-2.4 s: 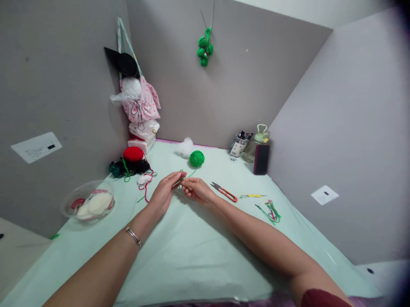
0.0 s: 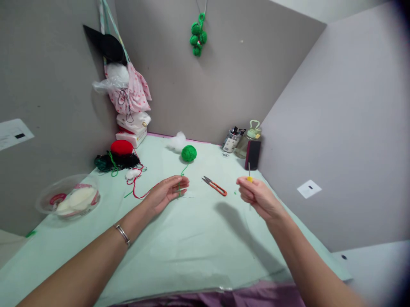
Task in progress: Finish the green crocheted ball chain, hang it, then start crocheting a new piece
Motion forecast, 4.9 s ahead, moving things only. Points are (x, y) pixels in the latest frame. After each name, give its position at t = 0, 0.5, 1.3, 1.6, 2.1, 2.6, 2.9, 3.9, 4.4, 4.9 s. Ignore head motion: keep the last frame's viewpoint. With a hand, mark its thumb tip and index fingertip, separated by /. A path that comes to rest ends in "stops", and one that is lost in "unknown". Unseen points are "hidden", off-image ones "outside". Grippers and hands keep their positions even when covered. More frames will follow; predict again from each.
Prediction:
yellow crochet hook: hidden (205, 187) (213, 188) (209, 190) (215, 187) (215, 187) (213, 185) (219, 179) (217, 193) (207, 208)
small green crochet piece: (179, 190) (187, 186) (194, 191) (193, 195) (197, 190) (196, 188) (196, 189) (193, 187) stops
thin wire: (186, 197) hidden hidden hidden (167, 186) hidden hidden hidden hidden hidden
left hand: (183, 178)/(186, 180) (189, 178)/(193, 179) (198, 188)/(196, 191) (198, 188)/(196, 189) (198, 189)/(194, 195) (198, 192)/(195, 191) (197, 190)/(193, 193) (195, 186)/(191, 189) stops
right hand: (238, 178)/(238, 185) (189, 186)/(184, 190) (194, 194)/(195, 194) (192, 198)/(194, 197) (197, 189)/(199, 190) (195, 189)/(198, 190) (197, 187)/(198, 187) (214, 175)/(211, 179) (204, 191)/(201, 192) (199, 194)/(193, 190)

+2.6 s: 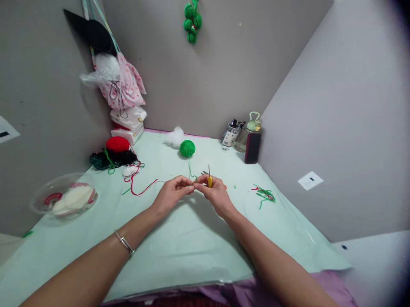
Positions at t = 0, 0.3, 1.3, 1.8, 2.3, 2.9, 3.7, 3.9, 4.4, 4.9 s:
yellow crochet hook: (210, 182) (207, 179) (215, 172) (214, 188) (204, 204) (215, 185) (214, 175) (215, 175) (213, 177) (206, 188)
small green crochet piece: (194, 183) (193, 183) (190, 182) (190, 183) (191, 180) (193, 182) (195, 183) (195, 183) (193, 188) (186, 211)
left hand: (196, 187)/(193, 186) (195, 185)/(191, 188) (193, 181)/(189, 184) (192, 181)/(188, 184) (192, 179)/(189, 183) (193, 181)/(191, 185) (195, 183)/(193, 187) (197, 184)/(194, 188) (185, 170)/(185, 182) (165, 163)/(177, 197)
right hand: (193, 184)/(196, 184) (194, 181)/(196, 182) (212, 169)/(209, 173) (201, 186)/(199, 187) (197, 189)/(190, 185) (201, 182)/(195, 182) (201, 178)/(199, 179) (202, 178)/(200, 179) (200, 181)/(198, 183) (193, 198)/(190, 202)

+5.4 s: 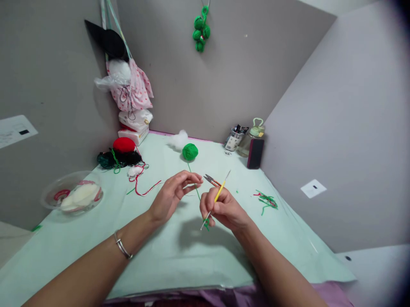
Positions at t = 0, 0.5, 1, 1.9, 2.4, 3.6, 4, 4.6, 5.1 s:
yellow crochet hook: (218, 194) (219, 220) (227, 178) (230, 184) (230, 185) (234, 189) (231, 185) (222, 208) (223, 201)
small green crochet piece: (206, 223) (211, 264) (204, 186) (201, 185) (201, 185) (199, 187) stops
left hand: (187, 173)/(198, 183) (174, 162)/(186, 193) (199, 190)/(209, 179) (203, 187)/(204, 178) (203, 186)/(206, 180) (201, 186)/(204, 170) (204, 191)/(208, 175) (206, 187)/(208, 178) (206, 191)/(204, 172)
right hand: (213, 206)/(209, 210) (220, 249)/(215, 250) (216, 180)/(213, 182) (212, 184)/(208, 184) (210, 184)/(207, 185) (214, 186)/(209, 184) (214, 184)/(208, 184) (206, 193)/(198, 188) (206, 190)/(200, 189)

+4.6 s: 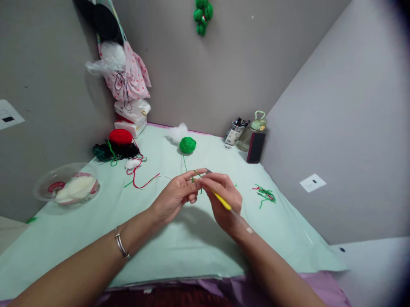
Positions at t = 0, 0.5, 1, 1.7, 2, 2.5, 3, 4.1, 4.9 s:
yellow crochet hook: (222, 201) (224, 194) (234, 172) (234, 179) (233, 182) (216, 213) (237, 183) (232, 183) (239, 180)
right hand: (206, 186)/(198, 181) (206, 182)/(199, 182) (219, 174)/(210, 177) (215, 177)/(209, 179) (212, 180)/(205, 180) (205, 190)/(196, 184) (218, 179)/(210, 177) (211, 180)/(205, 179) (218, 177)/(212, 176)

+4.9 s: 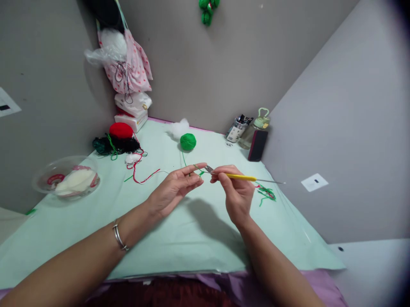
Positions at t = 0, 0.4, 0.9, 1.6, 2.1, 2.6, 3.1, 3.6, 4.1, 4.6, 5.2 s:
yellow crochet hook: (241, 177) (242, 170) (240, 170) (241, 173) (240, 175) (240, 175) (240, 175) (236, 174) (232, 175) stops
left hand: (203, 176)/(207, 165) (202, 176)/(207, 168) (204, 177)/(206, 172) (204, 176)/(203, 162) (204, 176)/(203, 163) (205, 177)/(204, 166) (204, 177)/(204, 167) (207, 180)/(205, 164) (206, 180)/(205, 164) (205, 178)/(196, 157) (205, 179)/(193, 156)
right hand: (220, 173)/(214, 172) (226, 168)/(221, 171) (222, 169)/(217, 172) (222, 173)/(216, 175) (220, 173)/(215, 175) (220, 173)/(214, 175) (220, 174)/(214, 175) (217, 175)/(211, 177) (214, 174)/(209, 174) (218, 171)/(211, 173) (217, 171)/(211, 173)

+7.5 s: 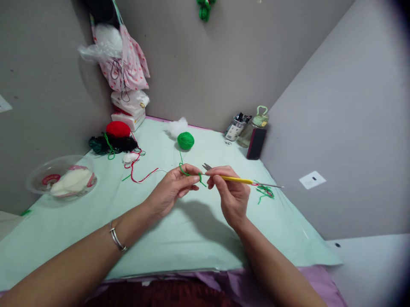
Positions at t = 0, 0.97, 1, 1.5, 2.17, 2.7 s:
yellow crochet hook: (237, 180) (240, 180) (241, 181) (232, 183) (251, 191) (247, 197)
small green crochet piece: (201, 178) (237, 219) (240, 223) (203, 209) (211, 191) (211, 187)
thin wire: (162, 171) (183, 181) (183, 181) (183, 181) hidden hidden
left hand: (202, 176)/(200, 175) (176, 162)/(168, 172) (173, 161)/(165, 171) (171, 162)/(171, 148) (210, 171)/(208, 195) (212, 185)/(213, 168)
right hand: (216, 176)/(209, 175) (240, 193)/(236, 200) (243, 196)/(239, 204) (218, 194)/(210, 199) (227, 189)/(221, 189) (222, 189)/(217, 187)

